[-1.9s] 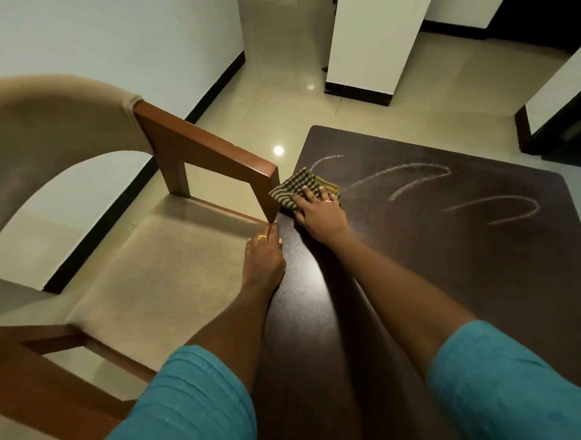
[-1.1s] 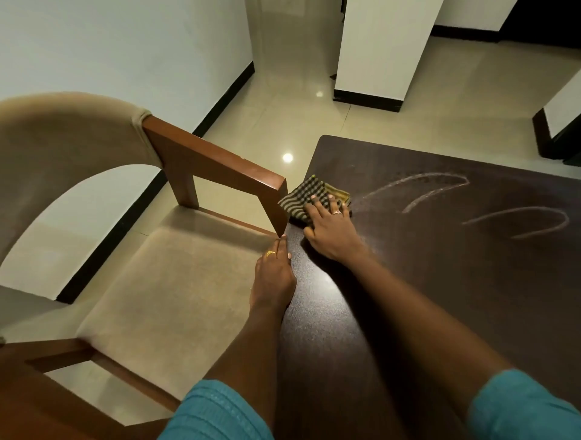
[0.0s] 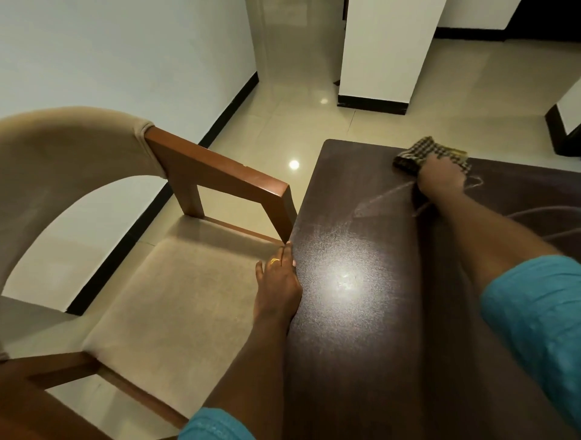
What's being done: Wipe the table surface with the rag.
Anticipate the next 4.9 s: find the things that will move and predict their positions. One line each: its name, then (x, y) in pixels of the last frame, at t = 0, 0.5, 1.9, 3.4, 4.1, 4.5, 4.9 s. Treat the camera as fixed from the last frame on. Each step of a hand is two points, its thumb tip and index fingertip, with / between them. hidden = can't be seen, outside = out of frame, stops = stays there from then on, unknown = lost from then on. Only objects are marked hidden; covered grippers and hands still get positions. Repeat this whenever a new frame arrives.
checkered yellow and black rag: (432, 157) (398, 158) (332, 210) outside outside (558, 209) outside
left hand: (288, 263)/(286, 238) (290, 260)/(288, 238) (293, 264)/(288, 245) (480, 298)/(468, 275) (486, 296)/(471, 273) stops
right hand: (434, 168)/(435, 167) (386, 161)/(383, 159) (326, 228)/(318, 212) outside (578, 221)/(569, 211) (569, 218)/(541, 205) outside

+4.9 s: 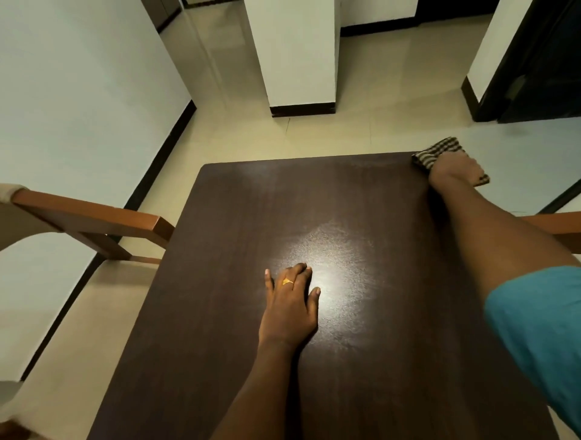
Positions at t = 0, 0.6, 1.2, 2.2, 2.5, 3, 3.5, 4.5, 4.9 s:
checkered yellow and black rag: (449, 160) (265, 186) (439, 170) (319, 163) (235, 168) (191, 191) (393, 188) (207, 225) (214, 255)
left hand: (317, 286)/(309, 264) (314, 288)/(310, 266) (316, 284)/(311, 264) (275, 273)/(271, 248) (151, 257)/(146, 242) (146, 272)/(148, 259) (216, 285)/(211, 265) (158, 313)/(151, 296) (180, 322)/(172, 302)
right hand: (450, 162)/(453, 166) (264, 189)/(257, 190) (436, 176)/(435, 176) (315, 181)/(311, 162) (228, 180)/(225, 168) (188, 199)/(188, 195) (386, 207)/(396, 195) (194, 241)/(191, 224) (210, 270)/(198, 257)

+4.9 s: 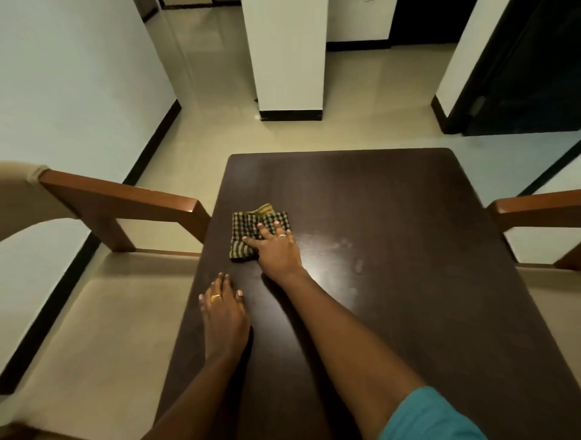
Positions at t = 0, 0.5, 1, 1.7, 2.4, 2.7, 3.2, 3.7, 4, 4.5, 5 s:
checkered yellow and black rag: (260, 232) (486, 240) (441, 255) (196, 298) (506, 300) (521, 342) (256, 329) (266, 409) (495, 411) outside outside
left hand: (238, 291)/(224, 275) (305, 309)/(288, 289) (243, 335)/(231, 312) (153, 374)/(147, 351) (262, 369)/(250, 341) (214, 401)/(201, 375) outside/(137, 425) outside/(153, 436) outside outside outside
right hand: (258, 246)/(243, 235) (478, 262)/(469, 236) (421, 265)/(422, 244) (185, 326)/(178, 305) (498, 328)/(485, 293) (494, 357)/(496, 325) (239, 362)/(241, 327) outside/(250, 415) outside/(469, 401) outside outside

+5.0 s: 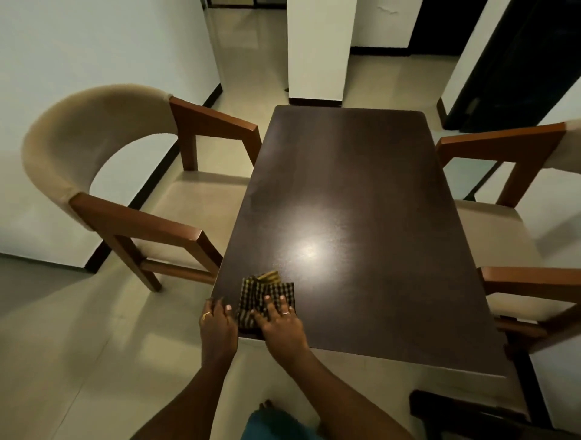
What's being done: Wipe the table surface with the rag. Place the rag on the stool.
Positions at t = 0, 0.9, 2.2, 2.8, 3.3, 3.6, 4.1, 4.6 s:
checkered yellow and black rag: (266, 300) (429, 334) outside outside outside outside outside outside
left hand: (224, 306)/(221, 300) (302, 295)/(304, 294) outside outside outside outside outside outside
right hand: (264, 339)/(254, 317) (422, 349)/(417, 339) outside outside outside outside outside outside

